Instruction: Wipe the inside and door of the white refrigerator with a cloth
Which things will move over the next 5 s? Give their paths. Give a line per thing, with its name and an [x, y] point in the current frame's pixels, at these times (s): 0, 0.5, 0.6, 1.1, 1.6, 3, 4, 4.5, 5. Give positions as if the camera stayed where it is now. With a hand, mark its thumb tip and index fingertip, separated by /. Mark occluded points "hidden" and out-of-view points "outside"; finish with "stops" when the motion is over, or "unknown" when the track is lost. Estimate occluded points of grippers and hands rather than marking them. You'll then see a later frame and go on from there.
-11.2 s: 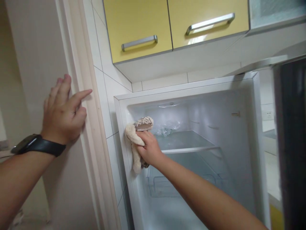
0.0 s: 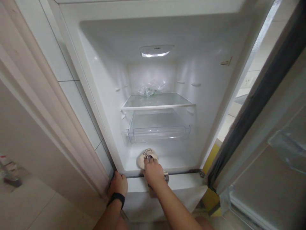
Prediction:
beige patterned cloth: [149, 164] [177, 168] [184, 168] [144, 164] [174, 171] [188, 180] [133, 181] [121, 167] [133, 169]
right hand: [147, 169]/[146, 161] [173, 163]/[173, 158] [179, 162]/[180, 159] [142, 167]/[142, 162] [174, 167]/[175, 160] [189, 177]/[191, 169] [134, 170]/[133, 164] [124, 152]/[124, 148] [132, 158]/[131, 157]

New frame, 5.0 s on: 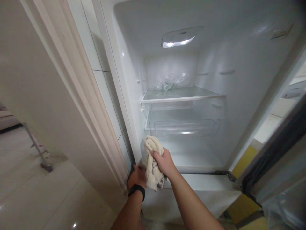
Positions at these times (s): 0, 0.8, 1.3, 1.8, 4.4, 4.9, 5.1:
beige patterned cloth: [153, 162] [140, 126] [143, 148] [155, 162] hidden [203, 149] [194, 142]
right hand: [153, 151]/[151, 150] [141, 119]/[140, 115] [142, 144]/[139, 139] [158, 161]/[154, 153] unknown

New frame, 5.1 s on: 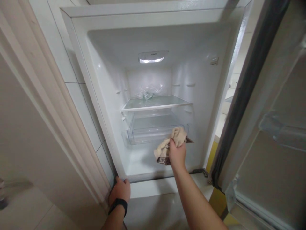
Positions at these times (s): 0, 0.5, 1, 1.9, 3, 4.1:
beige patterned cloth: [171, 145] [176, 144] [153, 147] [140, 138] [204, 118] [210, 50]
right hand: [172, 139]/[176, 134] [174, 139]/[177, 133] [152, 146]/[150, 136] [140, 146]/[135, 135] [201, 120]/[199, 118] [202, 60]/[202, 63]

